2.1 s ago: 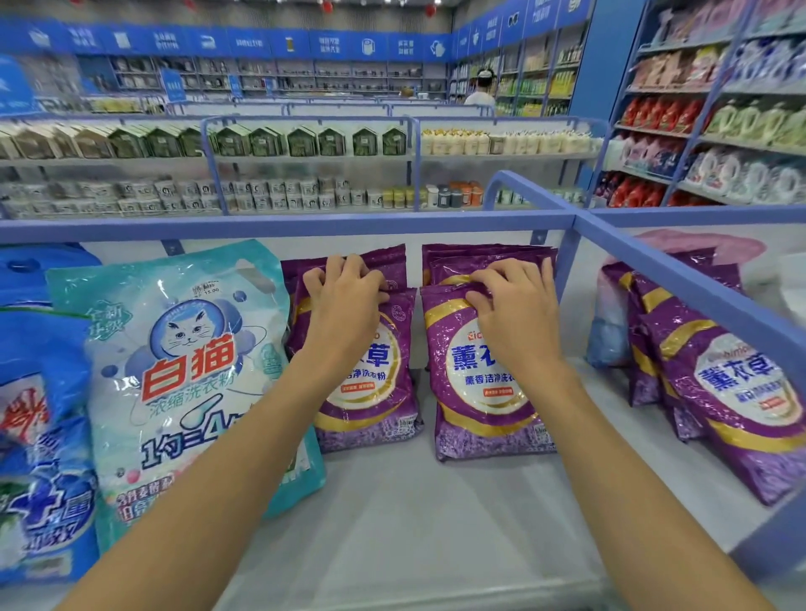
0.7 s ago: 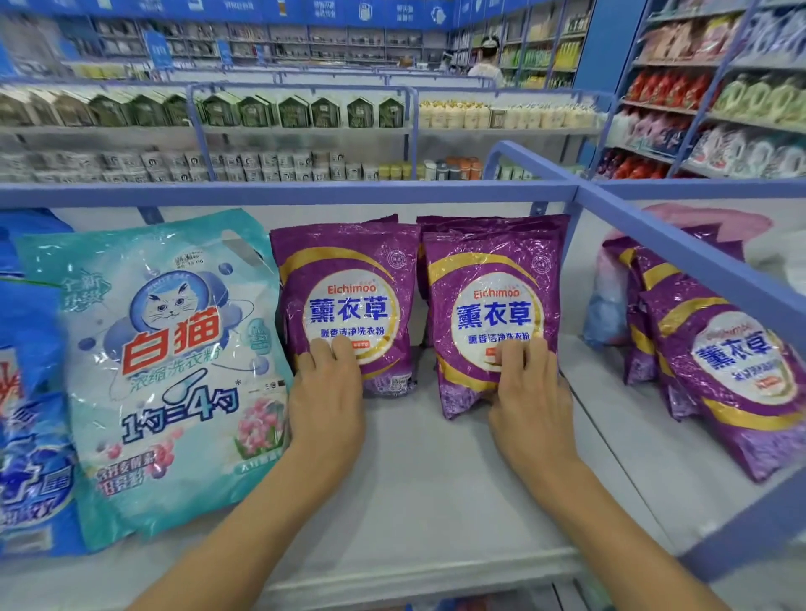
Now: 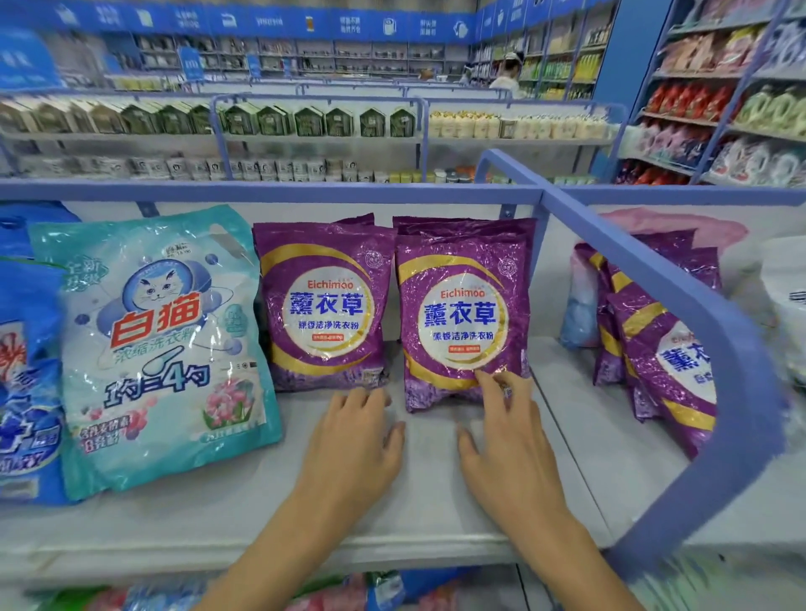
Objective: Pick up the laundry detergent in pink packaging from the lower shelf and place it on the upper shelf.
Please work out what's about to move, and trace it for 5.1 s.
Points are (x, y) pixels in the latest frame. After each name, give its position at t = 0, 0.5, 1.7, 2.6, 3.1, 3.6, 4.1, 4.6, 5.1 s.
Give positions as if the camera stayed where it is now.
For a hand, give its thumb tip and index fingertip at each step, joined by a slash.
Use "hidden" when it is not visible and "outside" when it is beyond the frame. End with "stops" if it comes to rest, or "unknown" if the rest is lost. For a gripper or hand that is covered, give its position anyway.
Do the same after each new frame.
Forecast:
purple lavender detergent bag: (683, 363) (683, 363) (698, 371) outside outside outside outside (472, 370) (467, 354)
purple lavender detergent bag: (622, 287) (622, 287) (622, 287) (638, 337) (722, 417) outside outside (304, 352) (335, 329)
left hand: (399, 424)/(387, 407) (366, 531)/(345, 496) (679, 406)/(657, 404) (709, 360)/(693, 350) outside outside outside (255, 354)/(274, 356) (302, 322)/(273, 291)
right hand: (459, 428)/(478, 373) (495, 515)/(503, 452) (770, 397)/(766, 376) outside outside outside outside (477, 386)/(493, 363) (478, 349)/(505, 341)

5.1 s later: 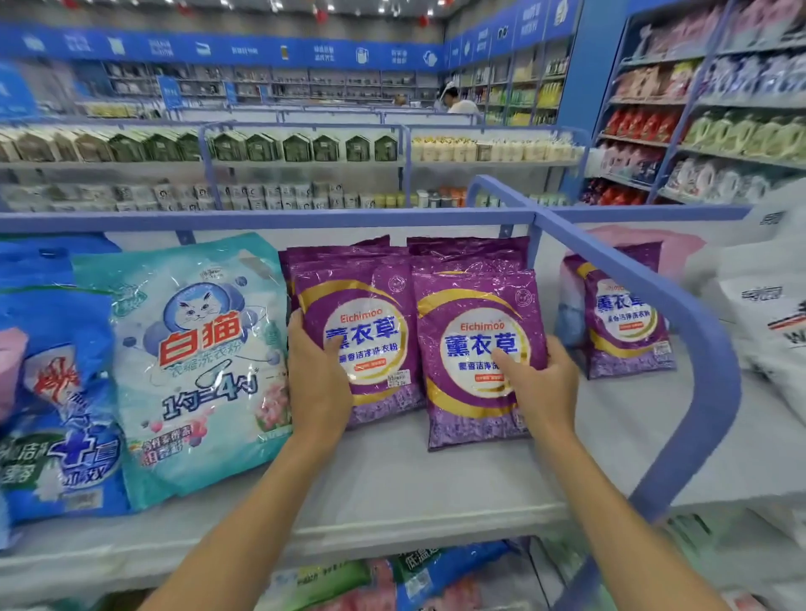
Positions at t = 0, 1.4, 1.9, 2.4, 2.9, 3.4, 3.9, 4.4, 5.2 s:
purple lavender detergent bag: (480, 355) (474, 340) (477, 347) stops
purple lavender detergent bag: (623, 310) (623, 310) (623, 310) (623, 310) (623, 310) (623, 310) (642, 310) (656, 323) outside
left hand: (333, 333)/(306, 307) (330, 423)/(390, 358) (392, 445)/(382, 396) (432, 603)/(393, 529) outside/(638, 584) (794, 486)/(728, 435) (653, 334)/(605, 336) (670, 342)/(647, 336) outside/(805, 435)
right hand: (491, 350)/(513, 343) (464, 420)/(461, 350) (473, 428)/(466, 369) (560, 569)/(547, 504) outside/(802, 558) outside (767, 397)/(750, 366) (737, 374)/(723, 350) outside

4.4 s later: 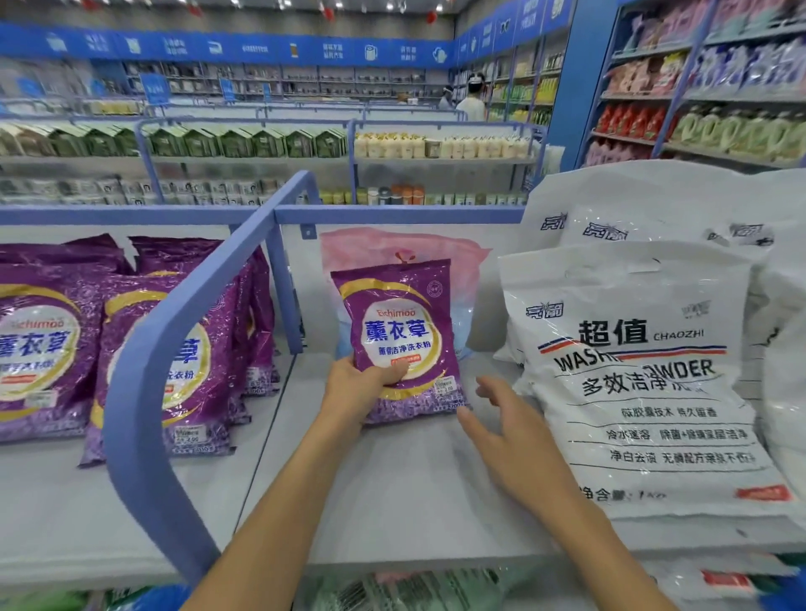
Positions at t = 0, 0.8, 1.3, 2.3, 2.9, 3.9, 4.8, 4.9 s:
purple lavender detergent bag: (401, 340) (408, 505) outside (15, 385) (25, 373) (39, 357) (34, 355) (27, 359)
left hand: (411, 363)/(390, 355) (348, 487)/(384, 496) outside outside outside outside (13, 438)/outside (9, 439)/outside
right hand: (461, 406)/(476, 375) (446, 534)/(425, 493) outside (6, 356)/(14, 347) outside/(51, 382) (39, 447)/(73, 344) (23, 446)/(63, 367) (62, 453)/(69, 369)

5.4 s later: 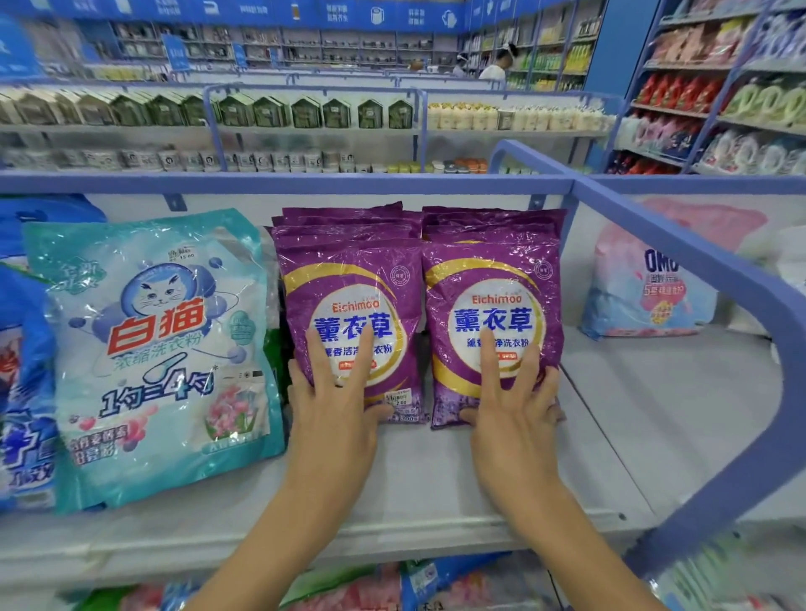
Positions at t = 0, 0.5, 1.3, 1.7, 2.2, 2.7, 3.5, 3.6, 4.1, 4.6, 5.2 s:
pink OMO detergent bag: outside outside outside outside outside outside hidden hidden outside outside (643, 292)
left hand: (390, 397)/(368, 322) (290, 465)/(281, 408) outside outside outside outside unknown
right hand: (475, 412)/(495, 331) (371, 457)/(381, 406) outside outside outside outside unknown

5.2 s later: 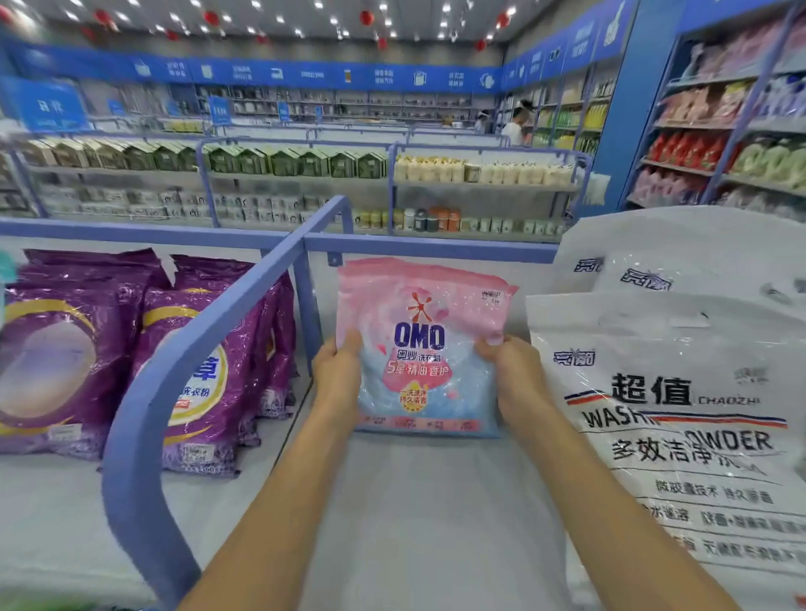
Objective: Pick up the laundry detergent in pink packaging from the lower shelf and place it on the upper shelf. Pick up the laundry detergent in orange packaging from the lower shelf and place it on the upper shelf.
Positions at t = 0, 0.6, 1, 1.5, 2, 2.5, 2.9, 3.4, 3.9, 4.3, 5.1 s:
left hand: (357, 331)/(362, 337) (405, 407)/(391, 376) (392, 415)/(371, 377) (389, 553)/(365, 485) outside outside unknown
right hand: (470, 349)/(469, 347) (455, 423)/(486, 384) (447, 422)/(483, 399) (497, 599)/(506, 549) outside outside outside outside outside outside outside

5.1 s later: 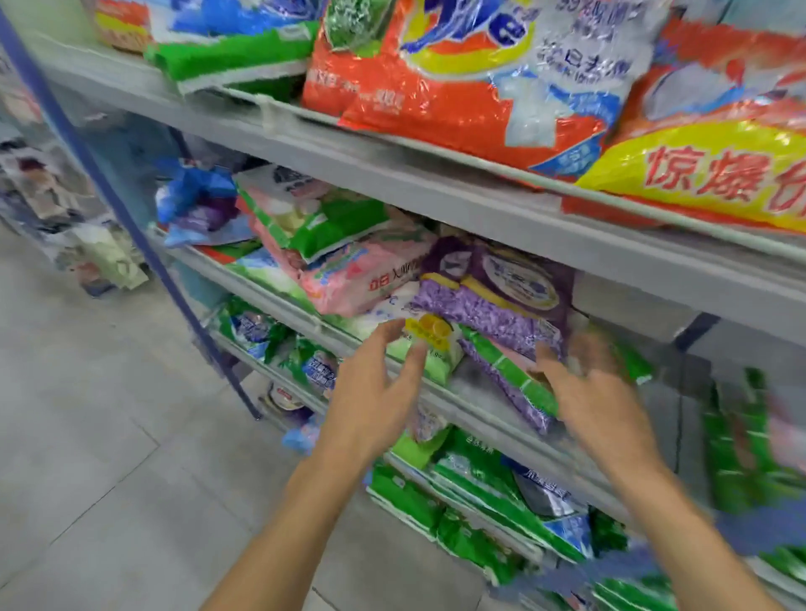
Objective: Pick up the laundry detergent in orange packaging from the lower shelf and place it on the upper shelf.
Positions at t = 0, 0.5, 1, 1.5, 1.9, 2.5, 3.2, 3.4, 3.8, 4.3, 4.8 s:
purple lavender detergent bag: (447, 271) (453, 264) (440, 309) (401, 389) (584, 516) hidden hidden hidden hidden hidden hidden
purple lavender detergent bag: (510, 294) (520, 302) (569, 375) (607, 505) outside hidden hidden hidden hidden hidden hidden
left hand: (427, 337)/(407, 312) (441, 288)/(434, 301) (456, 323)/(458, 316) (395, 410)/(427, 407) outside/(677, 581) unknown
right hand: (536, 343)/(551, 342) (521, 309)/(535, 317) (582, 379)/(575, 369) (626, 559)/(621, 504) unknown

